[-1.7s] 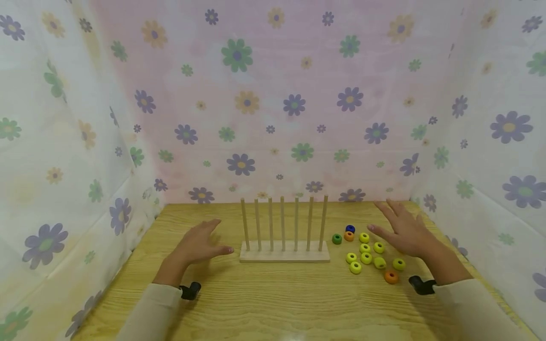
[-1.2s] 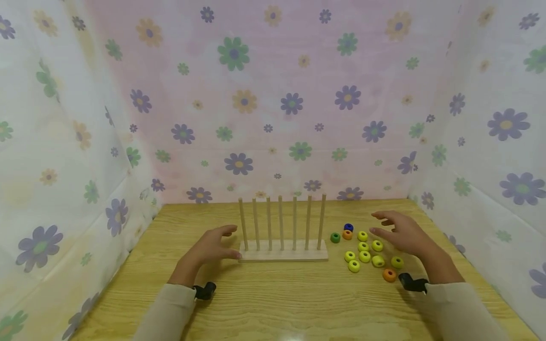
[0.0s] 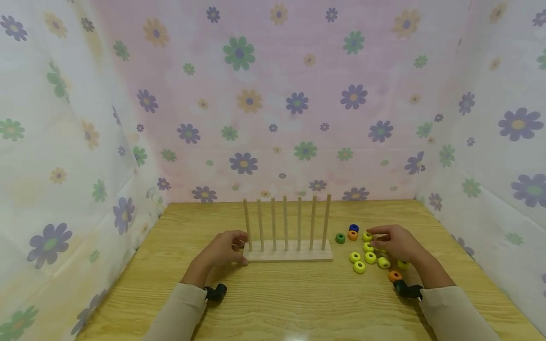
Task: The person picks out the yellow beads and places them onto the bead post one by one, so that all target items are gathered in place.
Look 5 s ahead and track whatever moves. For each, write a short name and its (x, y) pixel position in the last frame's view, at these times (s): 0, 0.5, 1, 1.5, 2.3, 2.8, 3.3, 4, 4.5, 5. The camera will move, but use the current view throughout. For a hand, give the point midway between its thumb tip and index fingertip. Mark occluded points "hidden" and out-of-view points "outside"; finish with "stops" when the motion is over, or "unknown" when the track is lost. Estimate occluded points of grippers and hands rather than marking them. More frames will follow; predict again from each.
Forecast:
yellow bead: (368, 237) (368, 237) (370, 238) (369, 233) (361, 216) (357, 207) (353, 199) (343, 194) (338, 189) (325, 185)
right hand: (374, 239) (376, 240) (377, 241) (375, 235) (367, 219) (363, 210) (359, 204) (350, 197) (344, 193) (333, 188)

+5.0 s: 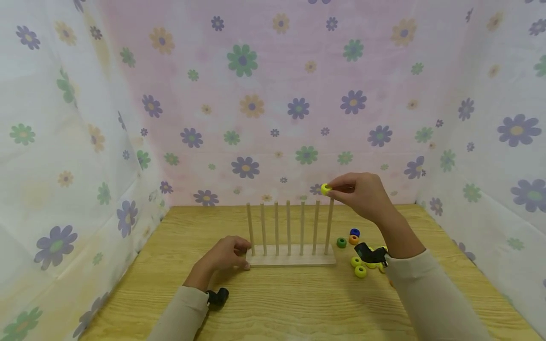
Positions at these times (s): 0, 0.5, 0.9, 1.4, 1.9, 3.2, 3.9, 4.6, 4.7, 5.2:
yellow bead: (326, 189) (312, 189) (301, 190) (286, 192) (271, 194) (248, 202) (247, 203) (253, 253) stops
right hand: (334, 192) (320, 193) (308, 193) (293, 195) (277, 196) (254, 204) stops

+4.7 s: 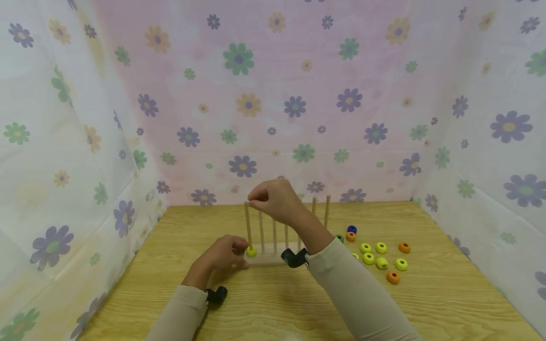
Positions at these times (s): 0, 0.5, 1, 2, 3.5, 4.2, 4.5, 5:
right hand: (253, 203) (254, 201) (258, 203) (287, 215) (342, 222) (363, 223) (370, 225) (378, 231)

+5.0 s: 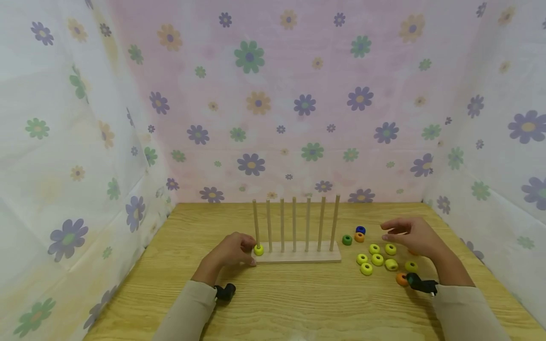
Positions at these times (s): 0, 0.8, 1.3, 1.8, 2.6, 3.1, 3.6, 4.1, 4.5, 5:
yellow bead: (390, 249) (390, 249) (390, 249) (390, 249) (391, 247) (391, 244) (389, 237) (387, 231) (385, 226) (383, 216)
right hand: (388, 232) (392, 243) (392, 248) (393, 251) (396, 249) (395, 246) (392, 240) (390, 232) (389, 227) (387, 217)

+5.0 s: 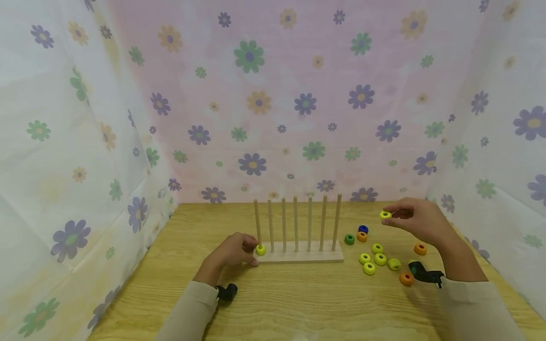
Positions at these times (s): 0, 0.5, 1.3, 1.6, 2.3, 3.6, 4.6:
yellow bead: (386, 215) (377, 205) (365, 194) (362, 191) (348, 185) (302, 189) (272, 194)
right hand: (389, 216) (381, 207) (369, 197) (365, 193) (352, 187) (306, 192) (278, 196)

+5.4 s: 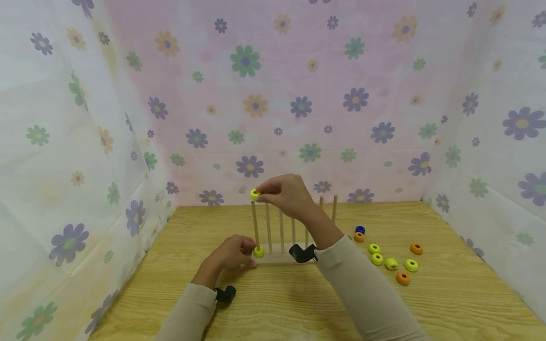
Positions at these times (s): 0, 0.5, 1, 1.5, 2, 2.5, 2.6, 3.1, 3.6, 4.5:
yellow bead: (255, 194) (253, 197) (252, 198) (251, 197) (251, 199) (251, 200) (252, 200) (251, 201) (258, 244) (258, 244)

